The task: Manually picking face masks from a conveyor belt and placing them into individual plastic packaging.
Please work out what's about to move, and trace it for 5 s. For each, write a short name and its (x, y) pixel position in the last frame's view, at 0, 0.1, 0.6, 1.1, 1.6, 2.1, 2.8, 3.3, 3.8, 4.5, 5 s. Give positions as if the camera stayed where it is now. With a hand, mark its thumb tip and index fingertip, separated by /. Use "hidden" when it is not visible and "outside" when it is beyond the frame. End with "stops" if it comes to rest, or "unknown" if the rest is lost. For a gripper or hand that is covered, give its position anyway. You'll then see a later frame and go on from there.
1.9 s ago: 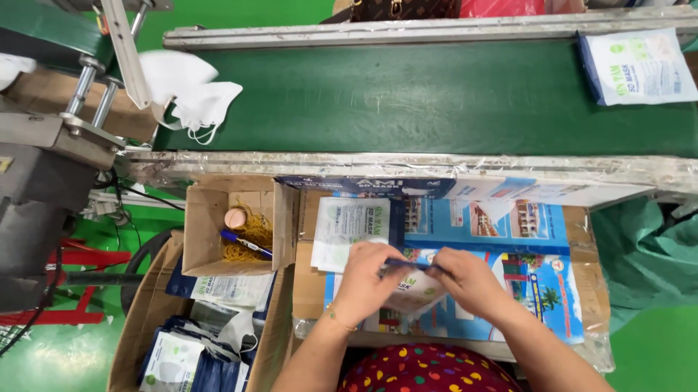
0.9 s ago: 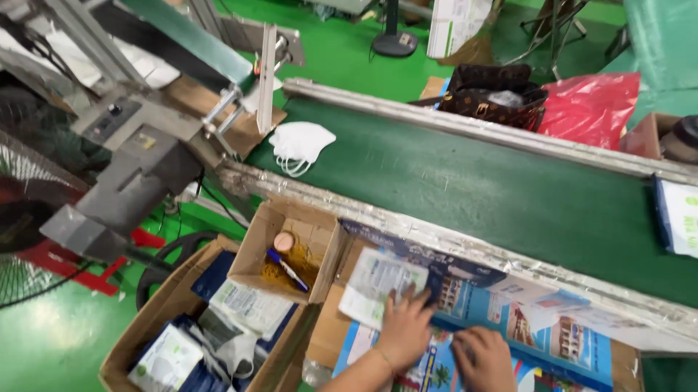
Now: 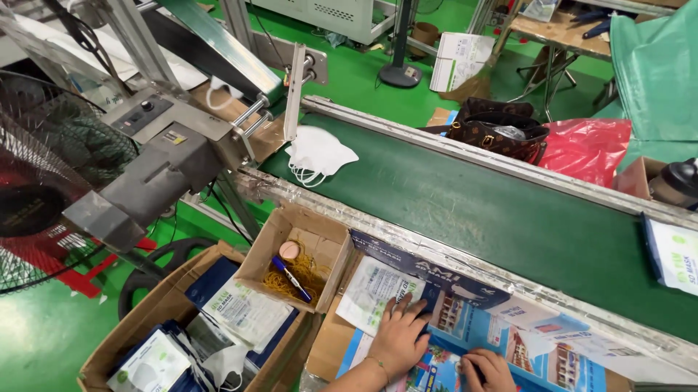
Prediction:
white and navy mask pouch: (382, 296) (382, 296) (382, 296) (382, 296) (382, 296) (382, 296) (382, 296) (382, 296) (382, 296) (385, 315) (408, 314)
stack of white face masks: (320, 152) (320, 152) (320, 152) (320, 152) (320, 152) (320, 152) (437, 257) (461, 354) (458, 356) outside (434, 372)
left hand: (427, 337)/(429, 318) (427, 337)/(428, 318) (429, 338)/(429, 320) (384, 259)/(381, 243) (383, 258)/(381, 243) (375, 202)/(365, 176) (414, 274)/(422, 260) (432, 390)/(453, 324) (441, 350)/(457, 321) (415, 329)/(411, 320) (445, 347)/(436, 341)
right hand: (464, 361)/(467, 356) (464, 362)/(466, 357) (464, 367)/(465, 362) (465, 366)/(467, 362) (466, 366)/(467, 361) (466, 367)/(467, 362) (495, 350)/(475, 327) (456, 381)/(483, 331) (442, 372)/(456, 350) outside/(561, 383) (446, 389)/(441, 376)

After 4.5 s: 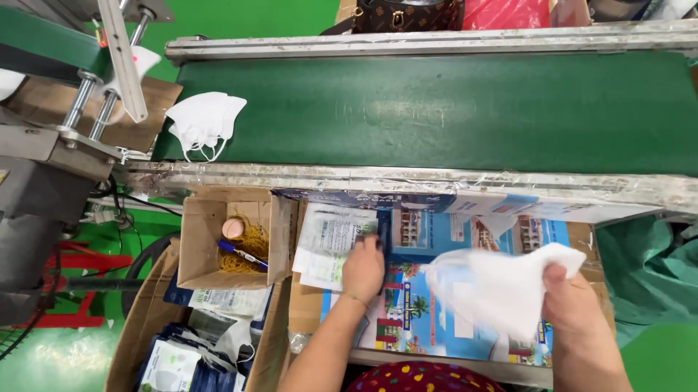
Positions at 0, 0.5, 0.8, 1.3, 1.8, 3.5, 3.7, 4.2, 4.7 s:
white and navy mask pouch: (345, 248) (358, 249) (380, 237) (395, 291) (405, 300) hidden hidden hidden hidden
stack of white face masks: (502, 285) (399, 292) (433, 268) (421, 296) hidden hidden hidden hidden hidden
stack of white face masks: (205, 120) (205, 120) (205, 120) (205, 120) (205, 120) (205, 120) (205, 120) (249, 94) (415, 256)
left hand: (379, 248)/(374, 241) (405, 263)/(394, 262) (406, 269)/(402, 269) (419, 277)/(418, 274) (407, 271)/(406, 267) unknown
right hand: (546, 260)/(521, 254) (417, 299)/(411, 287) (429, 260)/(432, 254) (418, 309)/(413, 282) (421, 294)/(416, 278) (434, 262)/(435, 255) (437, 261)/(437, 254) (440, 258)/(441, 252) (438, 254)/(434, 229)

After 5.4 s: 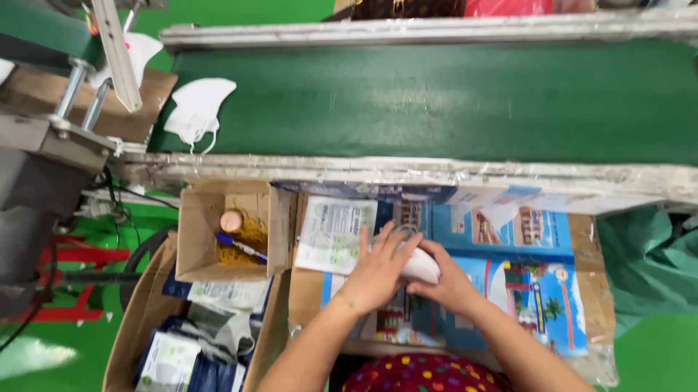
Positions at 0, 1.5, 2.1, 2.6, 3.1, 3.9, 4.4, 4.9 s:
white and navy mask pouch: (340, 234) (378, 231) (388, 277) (397, 292) (520, 161) hidden hidden hidden
stack of white face masks: (419, 264) (433, 258) (411, 269) hidden hidden hidden hidden hidden
stack of white face masks: (200, 108) (200, 108) (200, 108) (200, 108) (200, 108) (200, 108) (247, 85) (264, 90)
left hand: (403, 272)/(417, 231) (405, 257)/(399, 256) (396, 249)/(396, 248) (404, 269)/(402, 264) (341, 207)/(331, 190) (283, 127)/(275, 118) (270, 118)/(245, 84) (270, 123)/(264, 95)
right hand: (410, 281)/(415, 246) (424, 248)/(425, 242) (413, 292)/(414, 278) (415, 278)/(413, 262) (513, 217)/(497, 211) (439, 251)/(440, 242) stops

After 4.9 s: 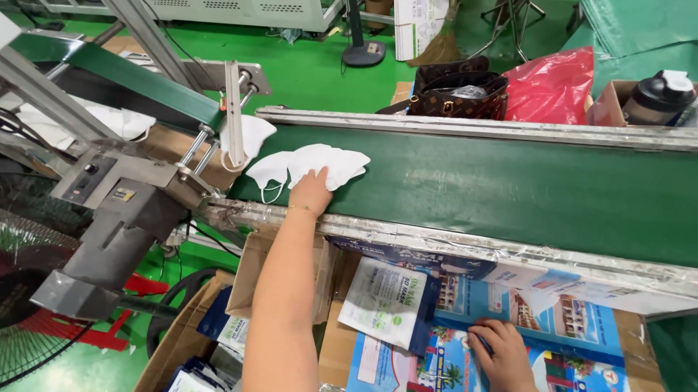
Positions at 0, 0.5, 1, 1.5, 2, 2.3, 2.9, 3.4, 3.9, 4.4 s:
white and navy mask pouch: (388, 306) (388, 306) (388, 306) (388, 306) (382, 299) (381, 301) (388, 300) (401, 311) (416, 364) (428, 367)
stack of white face masks: (327, 166) (401, 230) (445, 329) (452, 339) (552, 367) (533, 355) (450, 370) (457, 334) (432, 352) hidden
left hand: (325, 192)/(324, 168) (378, 243)/(386, 231) (426, 338)/(418, 277) (439, 342)/(449, 303) (416, 327)/(409, 322) (415, 326)/(412, 323) (418, 315)/(408, 317) (434, 334)/(429, 334) (436, 325)/(436, 320) (441, 333)/(439, 331)
right hand: (471, 338)/(473, 330) (477, 326)/(467, 308) (451, 344)/(469, 304) (439, 351)/(446, 325) (526, 358)/(519, 349) (507, 362)/(504, 340) (461, 365)/(459, 345) (449, 343)/(444, 335) (437, 377)/(432, 363) (447, 380)/(440, 367)

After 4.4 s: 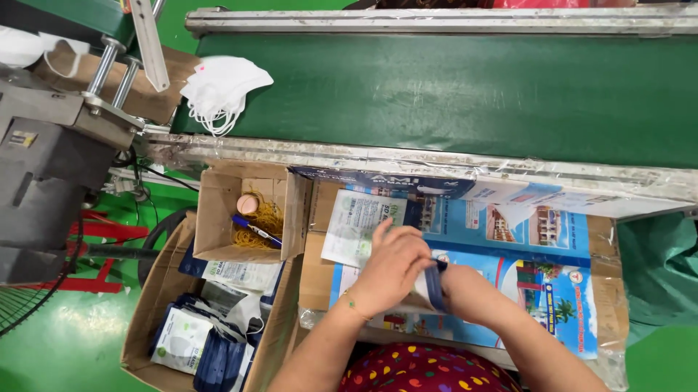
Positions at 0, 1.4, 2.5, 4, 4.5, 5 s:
white and navy mask pouch: (412, 287) (652, 110) hidden hidden hidden hidden
white and navy mask pouch: (365, 226) (365, 226) (365, 226) (371, 227) (381, 227) (387, 238)
stack of white face masks: (222, 87) (277, 87) (435, 252) (508, 301) (416, 274) (446, 247)
left hand: (424, 256)/(422, 255) (330, 124)/(313, 83) (419, 278)/(415, 217) (405, 249)/(404, 236) (415, 246)/(404, 245) (428, 263)/(422, 262)
right hand: (433, 295)/(426, 284) (475, 237)/(476, 229) (436, 274)/(461, 222) (531, 258)/(516, 257) (430, 286)/(428, 271) (441, 259)/(440, 252)

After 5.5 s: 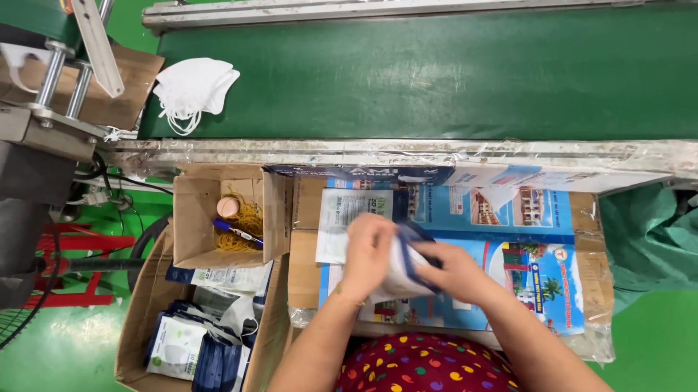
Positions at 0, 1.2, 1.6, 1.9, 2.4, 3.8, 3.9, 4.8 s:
white and navy mask pouch: (401, 267) (625, 95) hidden hidden hidden hidden hidden hidden
white and navy mask pouch: (357, 218) (357, 218) (357, 218) (357, 218) (357, 218) (383, 220) (390, 223) (410, 280)
stack of white face masks: (195, 87) (195, 87) (241, 68) (341, 124) (435, 233) (417, 262) (419, 254) (426, 256)
left hand: (397, 241)/(399, 239) (303, 139)/(279, 111) (244, 98)/(239, 79) (325, 151)/(330, 137) (410, 260)/(404, 197) (408, 234)/(399, 237) (408, 240)/(400, 241) (415, 238)/(413, 230)
right hand: (425, 280)/(422, 267) (464, 220)/(464, 214) (441, 232)/(441, 226) (444, 227)/(433, 213) (438, 248)/(452, 211) (427, 271)/(425, 252) (423, 259)/(428, 240) (421, 278)/(416, 263)

